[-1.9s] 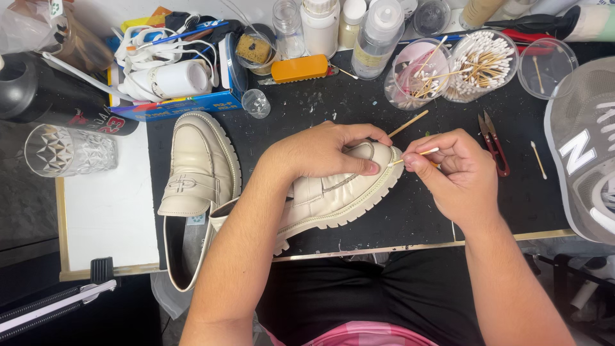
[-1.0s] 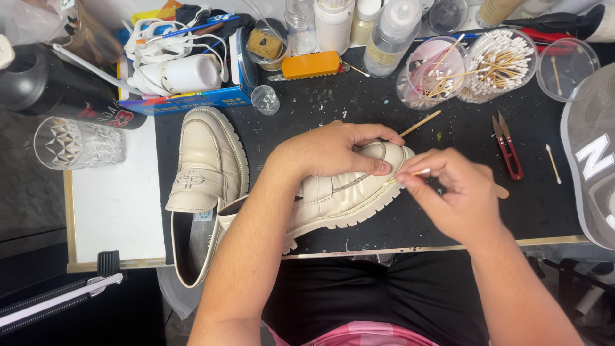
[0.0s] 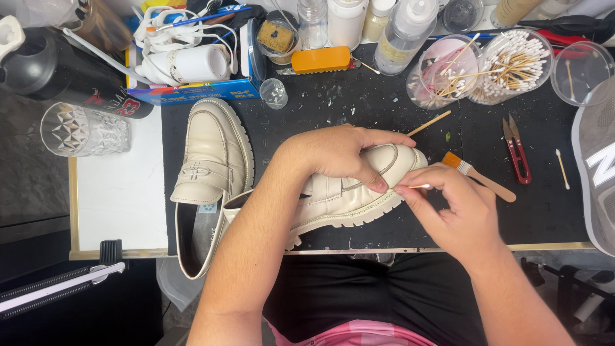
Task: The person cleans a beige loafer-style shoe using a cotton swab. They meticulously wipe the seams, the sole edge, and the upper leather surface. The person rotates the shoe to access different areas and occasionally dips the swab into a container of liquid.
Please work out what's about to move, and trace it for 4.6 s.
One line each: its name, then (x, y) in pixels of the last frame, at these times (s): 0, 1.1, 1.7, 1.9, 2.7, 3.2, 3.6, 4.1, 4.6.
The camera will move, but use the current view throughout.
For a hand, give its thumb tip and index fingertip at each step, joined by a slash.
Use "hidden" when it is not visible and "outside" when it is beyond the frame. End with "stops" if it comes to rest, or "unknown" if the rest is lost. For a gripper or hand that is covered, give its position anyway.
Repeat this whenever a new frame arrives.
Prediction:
beige leather loafer: (334, 196) (337, 194) (337, 189) (334, 188) (338, 186) (335, 186) stops
wooden cotton swab: (411, 187) (472, 64) hidden hidden hidden hidden hidden hidden hidden
small bunch of cotton swabs: hidden hidden hidden hidden hidden hidden hidden (519, 65) (560, 73)
left hand: (382, 197)/(417, 145) (383, 192)/(415, 138) (383, 188)/(415, 134) (381, 184)/(414, 133) (381, 182)/(418, 134) (384, 182)/(417, 132) (378, 179)/(414, 132) stops
right hand: (401, 189)/(413, 181) (462, 64)/(476, 66) (484, 84)/(480, 78) outside (575, 77)/(583, 56) (500, 91)/(530, 63) (523, 69)/(529, 62) (536, 72)/(540, 70) (577, 83)/(581, 74)

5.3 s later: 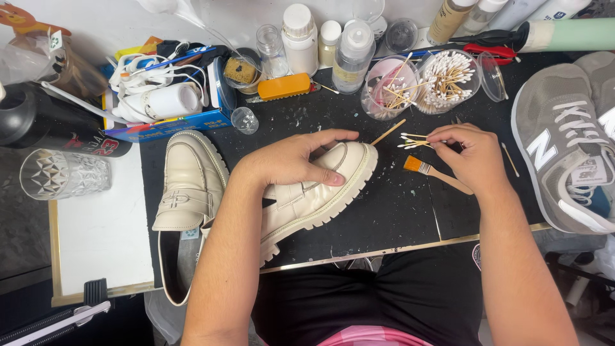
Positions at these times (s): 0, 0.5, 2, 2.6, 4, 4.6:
beige leather loafer: (301, 202) (302, 215) (299, 209) stops
wooden cotton swab: hidden hidden (374, 34) (373, 5) (364, 12) (365, 9)
left hand: (341, 185)/(356, 134) (332, 224)/(368, 149) (324, 212)/(328, 157) (324, 209)/(331, 162) stops
right hand: (436, 144)/(432, 139) (434, 141)/(434, 134) (385, 39)/(385, 37) (360, 39)/(373, 24) (356, 41)/(374, 29) (359, 41)/(381, 28)

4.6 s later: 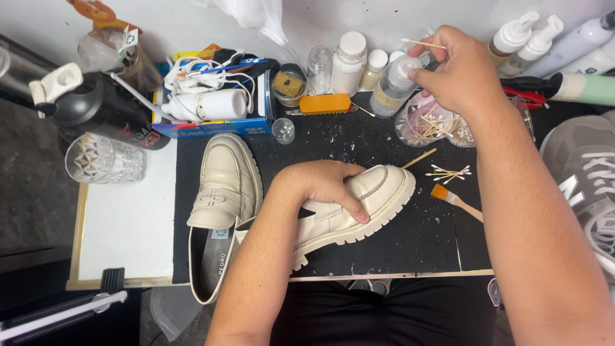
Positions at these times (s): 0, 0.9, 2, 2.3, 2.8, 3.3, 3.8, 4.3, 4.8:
wooden cotton swab: (425, 44) (446, 71) (408, 207) (403, 213) (399, 218) (388, 223) (387, 219) stops
left hand: (360, 226)/(367, 182) (359, 230)/(368, 183) (353, 249)/(367, 183) (354, 243)/(365, 178) (359, 228)/(352, 185) stops
right hand: (412, 72)/(437, 63) (458, 70)/(454, 87) (402, 212)/(422, 196) (400, 215)/(401, 209) (392, 220)/(398, 213) (380, 225)/(384, 218) (378, 216)/(384, 213) stops

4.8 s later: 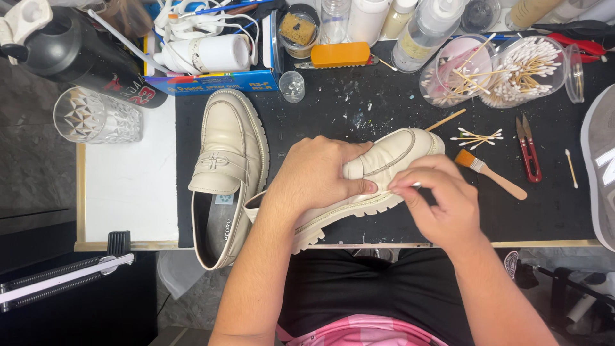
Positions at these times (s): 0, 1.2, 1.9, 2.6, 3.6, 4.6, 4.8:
wooden cotton swab: (406, 185) (427, 161) (432, 160) (390, 196) (366, 198) (359, 203) (373, 200)
left hand: (374, 194)/(370, 148) (392, 182)/(370, 145) (391, 186)/(372, 146) (360, 201)/(376, 136) (358, 193)/(373, 135) stops
right hand: (396, 185)/(402, 181) (416, 165)/(425, 156) (425, 158)/(430, 150) (381, 196)/(386, 190) (364, 201)/(364, 197) (353, 205)/(355, 202) (371, 195)/(369, 195)

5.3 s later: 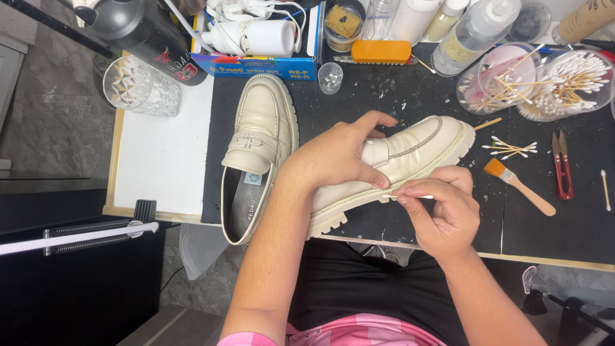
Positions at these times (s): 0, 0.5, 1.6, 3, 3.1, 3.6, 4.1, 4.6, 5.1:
beige leather loafer: (373, 179) (377, 175) (369, 170) (383, 161) (382, 160) (382, 160) (382, 158) (390, 156) (392, 154)
wooden cotton swab: (408, 196) (424, 168) (542, 114) (521, 8) (515, 9) (489, 123) (416, 164) (412, 160) (410, 161)
left hand: (387, 189)/(394, 120) (376, 208)/(337, 156) (373, 209)/(368, 195) (393, 187)/(357, 138) (393, 186)/(356, 136) (389, 177)/(353, 137) (385, 178)/(355, 136) (392, 174)/(369, 135) (394, 169)/(374, 131)
right hand: (396, 195)/(403, 188) (417, 171)/(428, 164) (540, 118)/(557, 110) (524, 9)/(518, 5) (518, 12)/(512, 9) (479, 125)/(485, 123) (410, 168)/(410, 160) (408, 163)/(412, 155) (406, 160)/(411, 156)

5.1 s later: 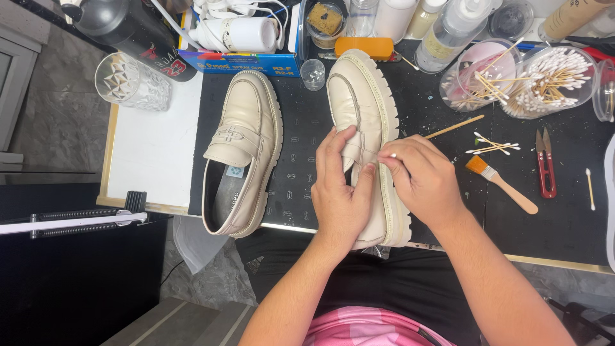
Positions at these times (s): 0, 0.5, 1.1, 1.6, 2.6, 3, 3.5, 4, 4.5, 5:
wooden cotton swab: (386, 158) (390, 160) (391, 174) (394, 179) (395, 161) (396, 157) (509, 23) (513, 18) (410, 157) (403, 164)
left hand: (371, 165)/(350, 127) (374, 164)/(356, 125) (378, 164)/(360, 125) stops
right hand: (383, 157)/(387, 153) (389, 159)/(391, 155) (389, 180)/(392, 175) (391, 185)/(392, 180) (393, 161)/(394, 158) (393, 162)/(391, 157) (507, 16)/(501, 27) (507, 14)/(502, 27) (405, 160)/(406, 157) (396, 169)/(400, 164)

